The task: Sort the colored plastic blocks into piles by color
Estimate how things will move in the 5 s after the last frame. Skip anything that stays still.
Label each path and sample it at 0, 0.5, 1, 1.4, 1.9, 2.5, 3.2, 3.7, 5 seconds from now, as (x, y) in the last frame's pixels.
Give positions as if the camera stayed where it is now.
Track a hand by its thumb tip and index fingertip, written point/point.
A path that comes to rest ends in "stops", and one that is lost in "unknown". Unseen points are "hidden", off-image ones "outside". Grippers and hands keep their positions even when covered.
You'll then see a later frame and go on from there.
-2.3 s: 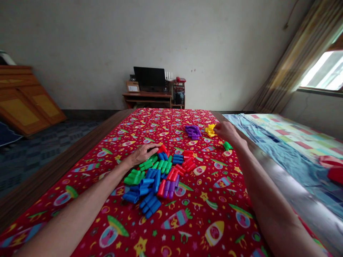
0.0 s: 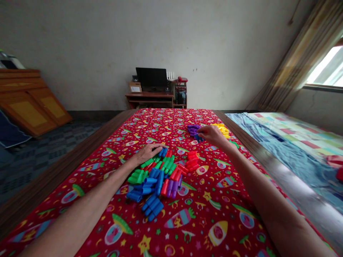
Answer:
blue plastic block: (199, 138) (219, 144) (216, 144) (201, 141) (170, 155) (160, 155) (157, 161) stops
green plastic block: (169, 163) (169, 163) (169, 163) (169, 163) (169, 163) (171, 162) (173, 161) (175, 150) (220, 148)
red plastic block: (169, 153) (169, 153) (169, 153) (169, 153) (169, 153) (169, 153) (168, 155) (165, 147) (163, 146)
left hand: (164, 148)/(166, 150) (165, 148)/(167, 150) (164, 149)/(167, 150) (165, 148)/(167, 150) (171, 153)/(172, 152) (163, 150)/(166, 154) (163, 154)/(170, 150) (172, 152)/(168, 149) (166, 146)/(164, 148)
right hand: (199, 135)/(196, 135) (219, 135)/(217, 136) (218, 142)/(213, 141) (202, 138)/(200, 138) (175, 148)/(173, 150) (172, 163)/(171, 162) (174, 164)/(170, 151) (175, 155)/(169, 147) (224, 142)/(222, 141)

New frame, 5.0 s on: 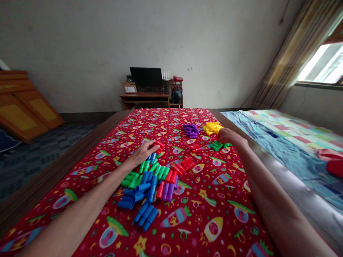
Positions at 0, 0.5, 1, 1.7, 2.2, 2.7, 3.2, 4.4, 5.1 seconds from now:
red plastic block: hidden (183, 142) (172, 158) (172, 158) (172, 158) (172, 158) (172, 158) hidden hidden
red plastic block: (159, 146) (163, 151) (164, 159) (164, 159) (164, 159) (164, 159) (165, 158) (177, 145) (195, 149)
red plastic blocks: (188, 163) (188, 163) (188, 163) (187, 162) (190, 158) (192, 153) stops
left hand: (161, 146)/(160, 148) (164, 152)/(165, 150) (164, 150)/(169, 151) (162, 149)/(168, 152) (162, 149)/(168, 152) (162, 150)/(167, 153) (162, 152)/(164, 136) (164, 154)/(168, 142) (163, 153)/(168, 149)
right hand: (220, 141)/(218, 139) (185, 138)/(187, 140) (194, 149)/(194, 152) (187, 158)/(186, 156) (182, 150)/(180, 151) (188, 149)/(184, 144) (165, 163)/(160, 155) (177, 146)/(170, 143) (183, 148)/(181, 151)

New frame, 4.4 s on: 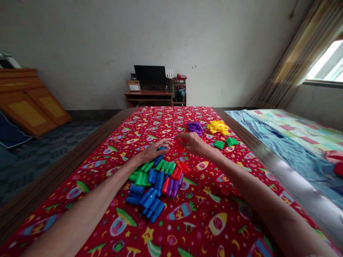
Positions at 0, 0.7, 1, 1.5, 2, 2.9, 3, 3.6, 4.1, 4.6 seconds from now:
red plastic block: (181, 142) (199, 147) (206, 149) (206, 149) (206, 149) hidden hidden hidden hidden hidden
green plastic block: (170, 168) (170, 168) (170, 164) (224, 137) (226, 138) (229, 140) (229, 140) (229, 140) (229, 140) hidden
green plastic block: hidden hidden hidden hidden hidden (147, 165) (147, 165) (161, 152) (158, 148) (231, 138)
left hand: (169, 150)/(172, 139) (168, 149)/(172, 146) (167, 148)/(172, 146) (167, 149)/(172, 147) (167, 148)/(172, 148) (160, 141)/(166, 141) (157, 150)/(162, 145) (161, 155)/(165, 147) (161, 151)/(159, 146) (162, 157)/(167, 151)
right hand: (182, 143)/(175, 140) (188, 145)/(186, 148) (168, 167)/(165, 164) (222, 132)/(220, 132) (218, 136)/(215, 136) (167, 168)/(165, 168) (166, 172)/(161, 169) (170, 153)/(164, 147) (168, 151)/(163, 147) (230, 140)/(229, 140)

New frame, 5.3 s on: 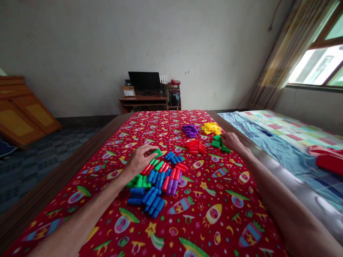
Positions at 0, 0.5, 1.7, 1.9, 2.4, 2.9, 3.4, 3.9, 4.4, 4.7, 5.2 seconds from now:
green plastic block: (158, 153) (161, 155) (153, 162) (153, 162) (162, 155) (201, 133) (221, 142) (221, 142) (221, 142) (221, 142) hidden
red plastic block: (147, 169) (147, 169) (147, 169) (147, 169) (153, 155) (157, 156) (161, 157) (175, 160) (199, 154) stops
green plastic block: (159, 166) (159, 166) (159, 166) (159, 166) (159, 166) (159, 166) (159, 166) (159, 164) (159, 163) (161, 157) (199, 136)
left hand: (158, 153)/(158, 150) (161, 155)/(162, 153) (144, 164)/(149, 157) (141, 171)/(145, 166) (163, 159)/(162, 146) (169, 159)/(166, 150) (164, 154)/(164, 149) (173, 164)/(174, 154) (159, 166)/(163, 162) (164, 160)/(164, 154) (169, 166)/(168, 159)
right hand: (222, 138)/(221, 143) (208, 140)/(207, 142) unknown

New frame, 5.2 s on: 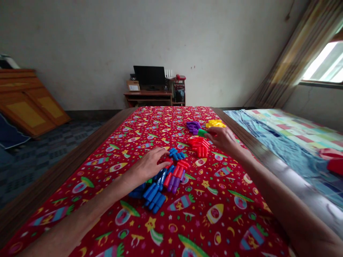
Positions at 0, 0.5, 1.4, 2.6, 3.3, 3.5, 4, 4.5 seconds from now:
green plastic block: (203, 133) (214, 136) (232, 142) hidden hidden hidden hidden hidden
red plastic block: (167, 163) (167, 162) (201, 144) hidden (202, 143) hidden hidden hidden
purple plastic block: (173, 184) (173, 184) (175, 179) (175, 171) hidden hidden hidden (183, 172)
red plastic block: (167, 181) (167, 181) hidden (166, 175) (172, 159) (174, 163) (177, 164) (175, 166)
left hand: (171, 162)/(170, 156) (167, 163)/(166, 162) (177, 184)/(183, 167) (169, 179)/(168, 168) (174, 159)/(168, 165) (177, 161)/(174, 165) (174, 158)/(171, 163) (176, 159)/(174, 157)

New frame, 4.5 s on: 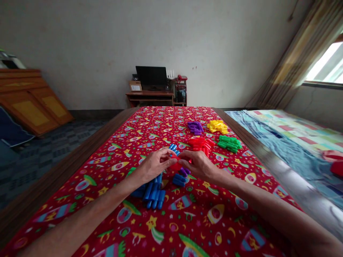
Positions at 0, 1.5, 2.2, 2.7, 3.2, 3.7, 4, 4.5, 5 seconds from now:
purple plastic block: (184, 171) (182, 169) (185, 161) (187, 155) (213, 131) (200, 128) hidden hidden hidden
red plastic block: (176, 166) (194, 152) (194, 153) (194, 153) (194, 153) hidden hidden hidden hidden
bunch of green plastic blocks: hidden hidden hidden (148, 159) (152, 155) (155, 152) (168, 157) (175, 166) (170, 162)
bunch of blue plastic blocks: (153, 193) (155, 188) (165, 169) (162, 170) (162, 170) (162, 170) (167, 176) (168, 184) (168, 184)
purple plastic block: hidden hidden hidden hidden hidden (182, 169) (184, 167) (187, 169) (189, 161)
left hand: (177, 158)/(175, 156) (160, 186)/(165, 159) (162, 168)/(165, 154) (153, 162)/(156, 152) (154, 160)/(157, 148) (161, 155)/(158, 141) (173, 164)/(173, 149) (176, 171)/(178, 159) (173, 165)/(172, 157)
right hand: (179, 160)/(178, 160) (201, 141)/(199, 141) (186, 171)/(180, 167) (184, 160)/(184, 158) (213, 131)/(209, 133) (184, 168)/(180, 168) (183, 161)/(179, 155) (182, 163)/(180, 161) (185, 165)/(182, 161)

